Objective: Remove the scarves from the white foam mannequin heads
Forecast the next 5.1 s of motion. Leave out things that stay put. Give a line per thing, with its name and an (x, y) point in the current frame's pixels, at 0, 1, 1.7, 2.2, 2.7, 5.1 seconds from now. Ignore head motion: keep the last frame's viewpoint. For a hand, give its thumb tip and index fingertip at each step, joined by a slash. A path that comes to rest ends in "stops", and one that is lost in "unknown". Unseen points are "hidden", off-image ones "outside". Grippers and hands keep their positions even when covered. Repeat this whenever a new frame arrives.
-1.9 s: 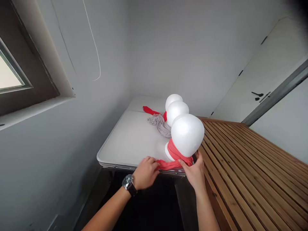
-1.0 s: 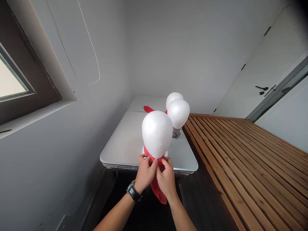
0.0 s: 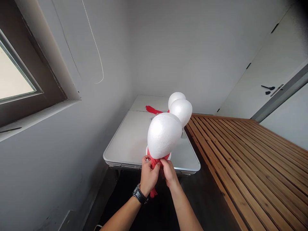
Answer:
white foam mannequin head: (164, 137) (158, 135) (133, 102) stops
coral pink scarf: (156, 163) (149, 161) (143, 153) (140, 136) (143, 139) (161, 132)
grey scarf: (178, 133) (178, 133) (178, 133) (178, 133) (178, 133) (165, 122)
left hand: (158, 163)/(160, 167) (151, 156)/(149, 165) (136, 149)/(136, 153) (132, 139)/(133, 142) (145, 142)/(139, 135) (141, 147)/(137, 136)
right hand: (158, 156)/(158, 165) (153, 152)/(154, 162) (166, 144)/(168, 151) (172, 139)/(174, 145) (169, 145)/(170, 142) (172, 125)/(182, 122)

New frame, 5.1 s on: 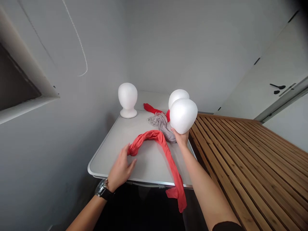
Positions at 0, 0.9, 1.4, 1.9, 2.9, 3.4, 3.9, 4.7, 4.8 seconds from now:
white foam mannequin head: (182, 119) (265, 92) (215, 129) (166, 165) (150, 165) (153, 163) (155, 164) (156, 172) (156, 172)
grey scarf: (164, 126) (187, 132) (171, 153) (146, 185) (155, 197) (155, 196) (147, 193) (152, 190) (150, 191)
left hand: (135, 158)/(131, 143) (140, 160)/(139, 147) (134, 162)/(136, 155) (143, 174)/(138, 164) (155, 182)/(154, 185) (151, 178)/(148, 190) (133, 178)/(135, 183) (148, 184)/(146, 188) (143, 181)/(143, 190)
right hand: (173, 129)/(184, 126) (195, 117)/(204, 112) unknown

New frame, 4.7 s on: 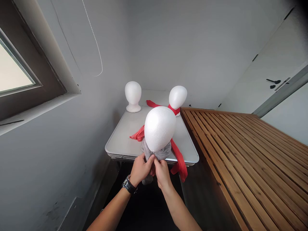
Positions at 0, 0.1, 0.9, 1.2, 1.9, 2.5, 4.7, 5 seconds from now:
white foam mannequin head: (159, 131) (160, 131) (128, 105) stops
grey scarf: (156, 154) (155, 155) (153, 148) (150, 142) (149, 136) (153, 113) (185, 152) (185, 152)
bright red scarf: (171, 108) (171, 108) (171, 108) (171, 108) (171, 108) (171, 108) (162, 108) (162, 109)
left hand: (153, 155)/(151, 160) (150, 154)/(149, 161) (134, 147)/(136, 149) (133, 137)/(135, 140) (130, 130)/(130, 131) (133, 109)/(133, 111) (132, 138)/(125, 131) (132, 138)/(128, 133)
right hand: (152, 154)/(152, 166) (156, 154)/(158, 166) (185, 144)/(183, 144) (181, 135)/(180, 135) (178, 135)/(181, 135) (179, 117)/(181, 119) (170, 111)/(180, 106) (168, 110)/(179, 107)

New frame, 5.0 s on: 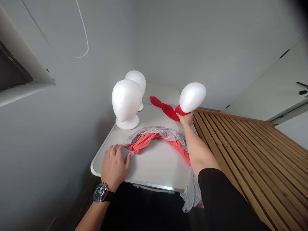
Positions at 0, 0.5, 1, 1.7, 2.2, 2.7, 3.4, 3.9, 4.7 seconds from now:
white foam mannequin head: (192, 100) (192, 100) outside (214, 191) (178, 178) (192, 194) (185, 184) (194, 204) (181, 201)
bright red scarf: (170, 112) (172, 113) (219, 104) outside (168, 221) (172, 229) (169, 222) outside (166, 224)
left hand: (129, 154)/(123, 145) (128, 154)/(124, 149) (127, 156)/(124, 151) (139, 190)/(139, 182) (162, 198)/(161, 185) (169, 194)/(163, 200) (164, 191)/(164, 194) (160, 197)/(164, 192) (161, 190)/(160, 195)
right hand: (177, 113)/(191, 110) (182, 115)/(182, 115) (233, 88)/(232, 85) (176, 196)/(176, 184) (163, 202)/(167, 185) (169, 207)/(160, 200) (167, 186)/(167, 197) (176, 189)/(171, 188) (166, 195)/(163, 192)

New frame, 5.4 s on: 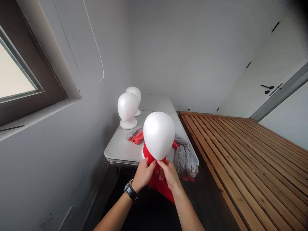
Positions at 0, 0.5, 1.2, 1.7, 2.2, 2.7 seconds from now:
bright red scarf: (156, 168) (155, 166) (147, 164) (150, 171) (155, 160) (158, 160)
left hand: (155, 161)/(156, 168) (153, 164)/(150, 166) (142, 166)/(140, 167) (150, 168)/(149, 173) (138, 156)/(139, 158) (132, 151)/(132, 153)
right hand: (157, 158)/(158, 167) (162, 155)/(165, 164) (174, 155)/(173, 161) (157, 164)/(160, 181) (188, 156)/(188, 159) (192, 152)/(192, 153)

